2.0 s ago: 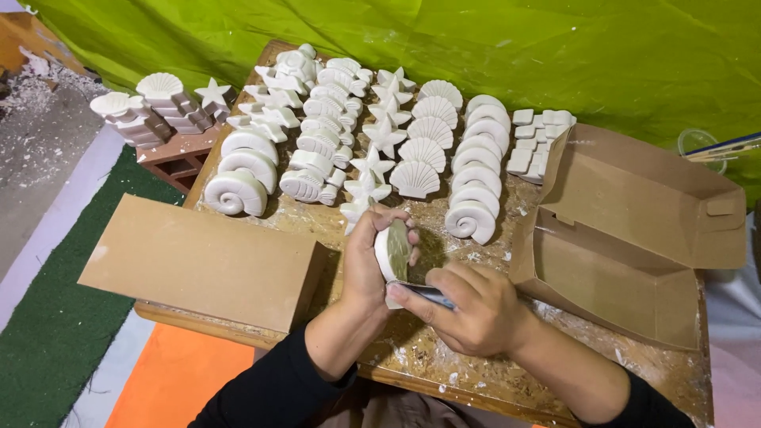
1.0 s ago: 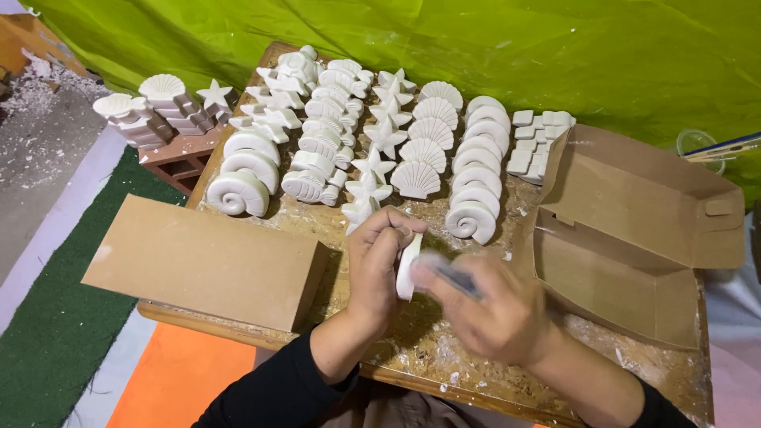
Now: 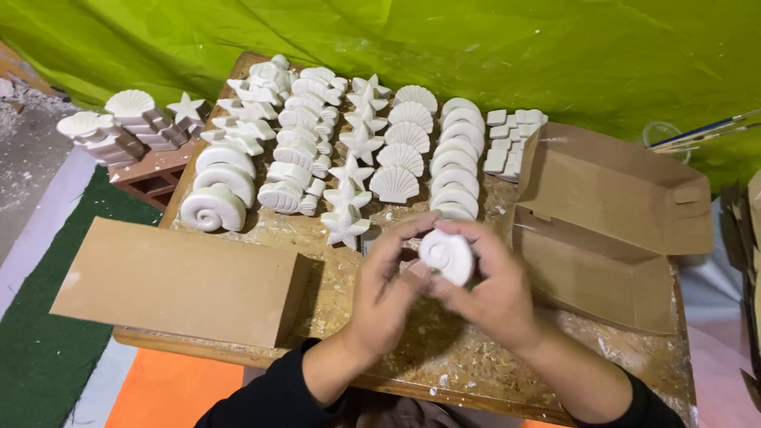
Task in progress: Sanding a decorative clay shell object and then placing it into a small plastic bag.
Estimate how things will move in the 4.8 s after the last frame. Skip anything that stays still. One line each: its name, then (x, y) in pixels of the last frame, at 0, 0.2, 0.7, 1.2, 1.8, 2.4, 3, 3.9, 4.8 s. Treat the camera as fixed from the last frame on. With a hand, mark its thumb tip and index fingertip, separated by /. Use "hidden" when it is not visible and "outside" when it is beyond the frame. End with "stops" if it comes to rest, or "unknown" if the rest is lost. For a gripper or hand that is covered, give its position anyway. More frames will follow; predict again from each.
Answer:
white spiral clay shell: (447, 257) (463, 259) (446, 256) (456, 256) (414, 236) (409, 233) (435, 255) stops
folded gray sandpaper: hidden hidden (476, 304) (476, 304) (443, 271) (465, 251) (475, 251) (479, 255) (489, 259)
left hand: (426, 263)/(434, 222) (480, 316)/(454, 222) (462, 294)/(438, 215) (453, 291)/(452, 237) (409, 246)/(402, 228) (423, 256)/(409, 206) (441, 279)/(442, 222) (443, 280)/(445, 225) (450, 283)/(455, 235)
right hand: (426, 284)/(443, 229) (460, 283)/(462, 223) (464, 261)/(445, 242) (490, 257)/(474, 225) (440, 303)/(451, 289) (467, 283)/(455, 251) (454, 264)/(451, 241) (455, 267)/(454, 241) (466, 272)/(456, 279)

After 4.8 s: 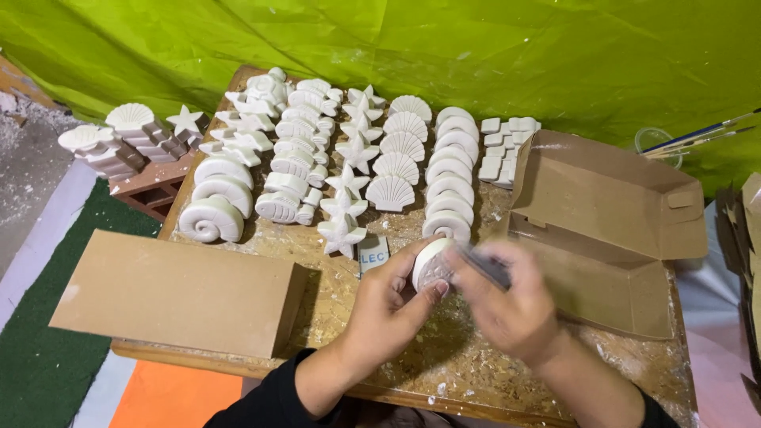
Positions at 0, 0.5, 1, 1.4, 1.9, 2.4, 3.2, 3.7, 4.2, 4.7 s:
white spiral clay shell: (434, 265) (421, 255) (415, 253) (393, 238) (403, 234) (412, 247) (415, 251) (406, 242) (419, 258) (420, 254)
folded gray sandpaper: (480, 265) (475, 266) (476, 264) (460, 277) (470, 257) (487, 244) (478, 271) (445, 285) (473, 254) (445, 279)
left hand: (445, 289)/(449, 241) (424, 278)/(425, 236) (417, 264)/(418, 230) (399, 246)/(399, 214) (399, 239)/(395, 201) (414, 255)/(393, 216) (421, 260)/(406, 220) (412, 256)/(392, 213) (388, 238)/(433, 224) (394, 242)/(436, 219)
right hand: (460, 278)/(451, 285) (458, 280)/(451, 262) (467, 283)/(452, 261) (449, 288)/(435, 273) (452, 272)/(447, 247) (467, 258)/(465, 234) (459, 283)/(452, 266) (436, 289)/(424, 269) (449, 265)/(446, 240) (429, 291)/(418, 266)

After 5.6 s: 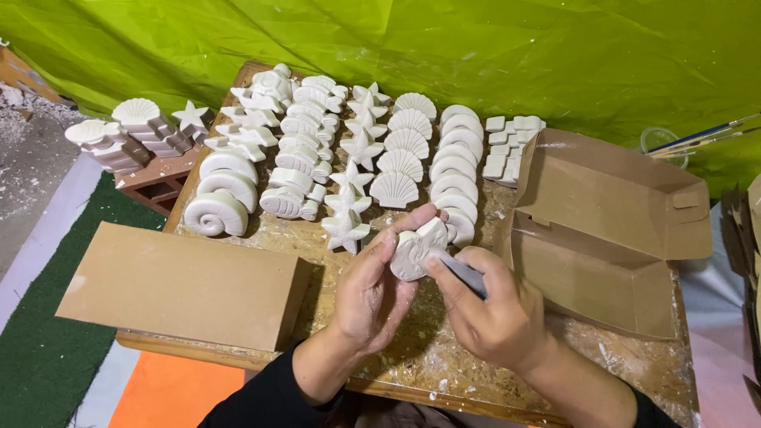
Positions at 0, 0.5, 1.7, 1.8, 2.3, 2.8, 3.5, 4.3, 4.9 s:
white spiral clay shell: (417, 250) (417, 250) (417, 258) (415, 258) (415, 261) (421, 268) (417, 259) (409, 251) (415, 250)
folded gray sandpaper: (459, 272) (457, 275) (473, 258) (469, 262) (462, 268) (460, 265) (454, 265) (441, 286) (435, 290)
left hand: (388, 234)/(432, 211) (389, 233)/(433, 211) (390, 237)/(430, 222) (393, 236)/(430, 221) (391, 238)/(433, 220) (403, 243)/(443, 226) (396, 235)/(440, 219) (382, 233)/(421, 212) (388, 232)/(427, 213)
right hand: (456, 278)/(438, 257) (440, 278)/(435, 255) (467, 265)/(450, 244) (462, 272)/(442, 251) (461, 272)/(440, 253) (447, 269)/(438, 251) (441, 272)/(430, 251) (423, 292)/(419, 268) (433, 296)/(410, 276)

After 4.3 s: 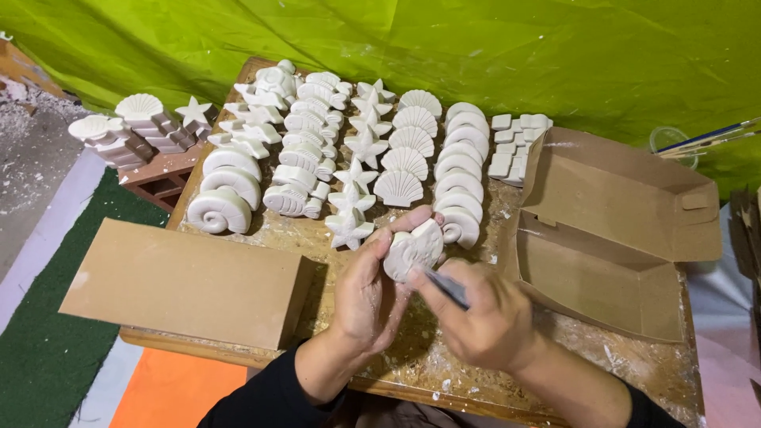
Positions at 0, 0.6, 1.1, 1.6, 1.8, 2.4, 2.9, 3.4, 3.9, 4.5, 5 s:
white spiral clay shell: (413, 251) (418, 250) (420, 252) (432, 259) (430, 268) (416, 257) (410, 249) (414, 254) (426, 258) (428, 263) (420, 258)
folded gray sandpaper: (445, 287) (438, 291) (441, 293) (450, 283) (467, 260) (469, 258) (455, 276) (448, 288) (446, 286) (441, 298) (458, 282)
left hand: (385, 232)/(424, 211) (391, 232)/(431, 212) (395, 234)/(435, 213) (407, 243)/(453, 226) (409, 246)/(452, 229) (387, 234)/(435, 213) (377, 233)/(422, 206) (384, 240)/(427, 213) (398, 242)/(445, 223) (404, 244)/(448, 225) (391, 242)/(437, 219)
right hand: (426, 292)/(422, 268) (436, 297)/(413, 277) (445, 299)/(415, 281) (433, 291)/(425, 266) (448, 266)/(441, 244) (450, 261)/(447, 239) (447, 279)/(431, 261) (438, 291)/(428, 271) (425, 295)/(434, 282) (412, 304)/(429, 293) (431, 276)/(450, 306)

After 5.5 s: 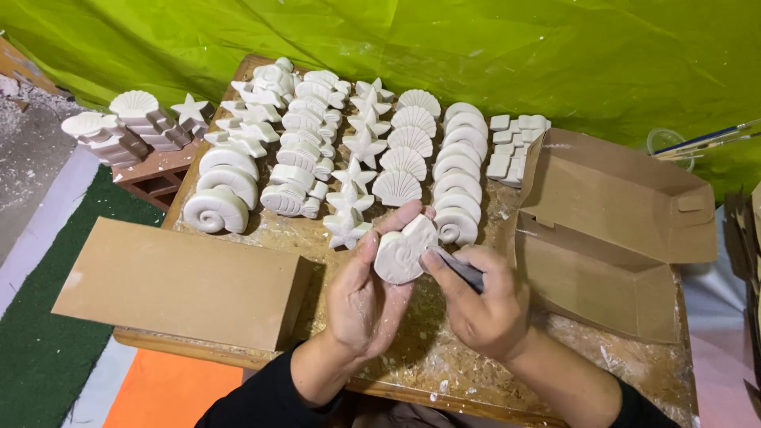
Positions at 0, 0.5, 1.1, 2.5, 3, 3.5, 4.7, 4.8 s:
white spiral clay shell: (404, 250) (399, 249) (409, 257) (421, 266) (450, 283) (453, 296) (470, 298) (470, 296)
folded gray sandpaper: (460, 269) (454, 278) (465, 265) (452, 315) stops
left hand: (371, 233)/(414, 206) (362, 233)/(406, 204) (375, 240)/(420, 214) (420, 257)/(420, 238) (459, 296)/(449, 260) (460, 296)/(456, 293) (473, 333)/(483, 291) (463, 314)/(477, 291)
right hand: (450, 263)/(438, 251) (434, 277)/(439, 256) (440, 265)/(442, 244) (444, 350)/(453, 269) (499, 271)/(471, 233) (477, 287)/(470, 274) (483, 274)/(466, 252) (482, 280)/(467, 254)

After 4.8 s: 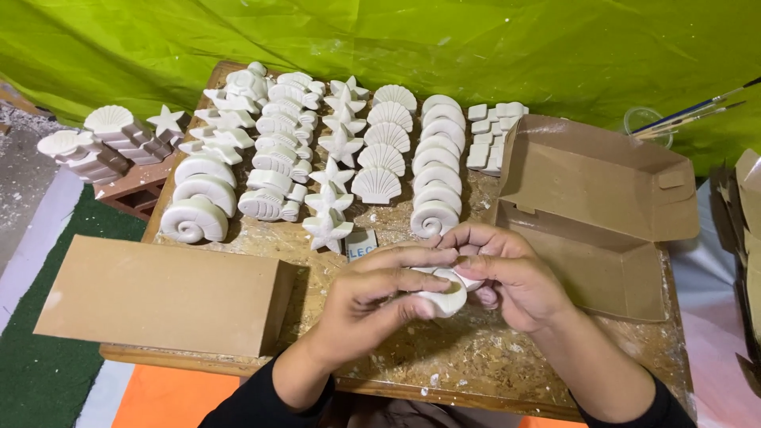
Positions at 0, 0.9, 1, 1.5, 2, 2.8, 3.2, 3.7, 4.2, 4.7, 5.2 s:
white spiral clay shell: (444, 291) (394, 272) (401, 250) (388, 246) (390, 284) (439, 270) (404, 251) (418, 288) (411, 276) (449, 254) (415, 248)
left hand: (432, 310)/(444, 286) (374, 233)/(433, 229) (371, 225)/(417, 217) (353, 215)/(410, 205) (343, 260)/(400, 214) (432, 293)/(426, 240) (394, 270)/(410, 215) (408, 265)/(441, 273) (395, 247)/(425, 261) (423, 273)/(443, 269) (386, 245)/(431, 227)
right hand: (457, 274)/(442, 248) (389, 325)/(395, 231) (369, 391)/(363, 280) (377, 392)/(356, 295) (386, 318)/(381, 259) (442, 286)/(460, 264) (414, 290)/(426, 268) (416, 348)/(403, 253) (403, 319)/(398, 233) (450, 262)/(450, 220) (414, 315)/(409, 290)

